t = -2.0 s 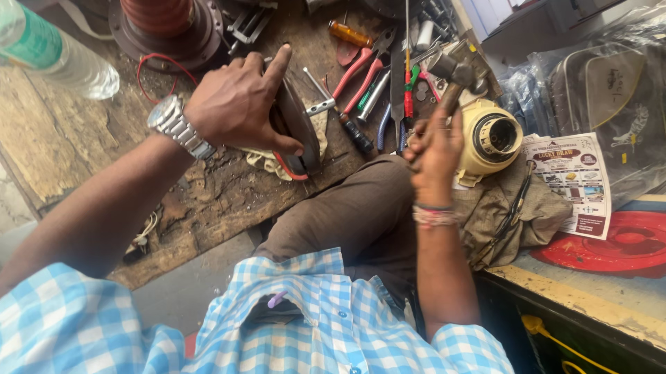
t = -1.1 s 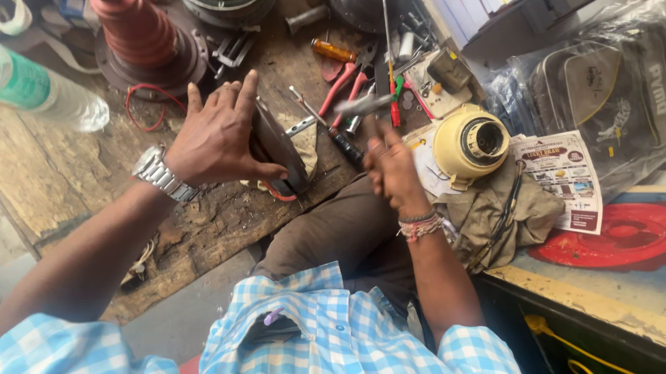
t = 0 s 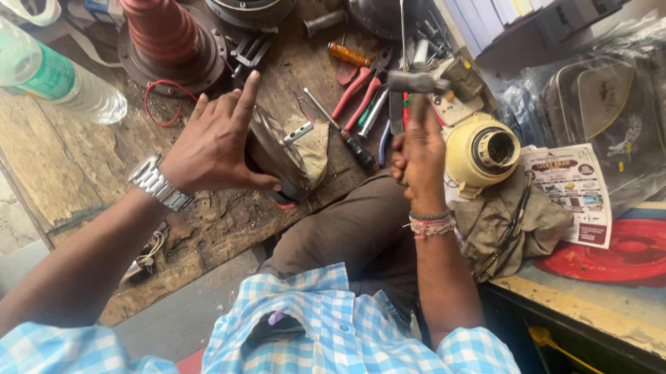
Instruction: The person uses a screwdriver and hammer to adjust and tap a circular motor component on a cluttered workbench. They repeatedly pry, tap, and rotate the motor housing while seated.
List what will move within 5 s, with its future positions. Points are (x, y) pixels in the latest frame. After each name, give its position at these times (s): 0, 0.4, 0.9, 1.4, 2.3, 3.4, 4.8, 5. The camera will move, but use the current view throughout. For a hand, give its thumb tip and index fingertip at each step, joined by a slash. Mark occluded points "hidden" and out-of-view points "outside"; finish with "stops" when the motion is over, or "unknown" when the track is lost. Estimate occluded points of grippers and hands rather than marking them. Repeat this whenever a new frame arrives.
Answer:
round brown fan motor housing: (271, 154) (269, 156) (269, 161) (262, 156) (290, 136) stops
wooden-handled hammer: (418, 108) (417, 113) (348, 146) (434, 128) (429, 139) stops
left hand: (273, 186)/(248, 69) (276, 187)/(246, 66) (278, 195)/(251, 72) (225, 121)/(216, 95) (231, 119)/(247, 102) (237, 127)/(239, 109) (305, 128)/(260, 91) (305, 129)/(263, 93)
right hand: (403, 124)/(413, 101) (399, 129)/(412, 105) (379, 133)/(374, 140) (429, 149)/(434, 118) (337, 138)/(341, 129) (336, 152)/(342, 119) (347, 145)/(352, 124) (352, 136)/(346, 121)

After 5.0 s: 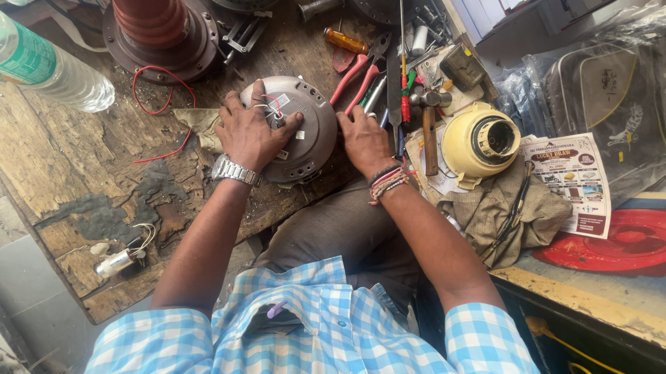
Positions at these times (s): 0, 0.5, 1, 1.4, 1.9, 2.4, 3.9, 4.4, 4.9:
round brown fan motor housing: (287, 129) (289, 128) (278, 120) (280, 130) (277, 128) (259, 124) (289, 143) (285, 137) (193, 141)
small beige rag: (204, 127) (204, 127) (204, 127) (204, 127) (204, 127) (307, 155) (324, 103) (324, 103) (284, 133)
left hand: (301, 119)/(257, 81) (303, 123)/(268, 80) (292, 130)/(302, 76) (294, 138)/(285, 85) (292, 131)/(250, 71) (259, 119)/(215, 70) (297, 147)/(274, 91) (287, 135)/(247, 83) (174, 138)/(93, 95)
right hand: (349, 126)/(343, 111) (347, 119)/(350, 104) (328, 158)/(330, 137) (330, 157)/(328, 131) (337, 130)/(324, 134) (310, 149)/(316, 142) (342, 137)/(335, 134) (346, 124)/(337, 120) (305, 151)/(309, 137)

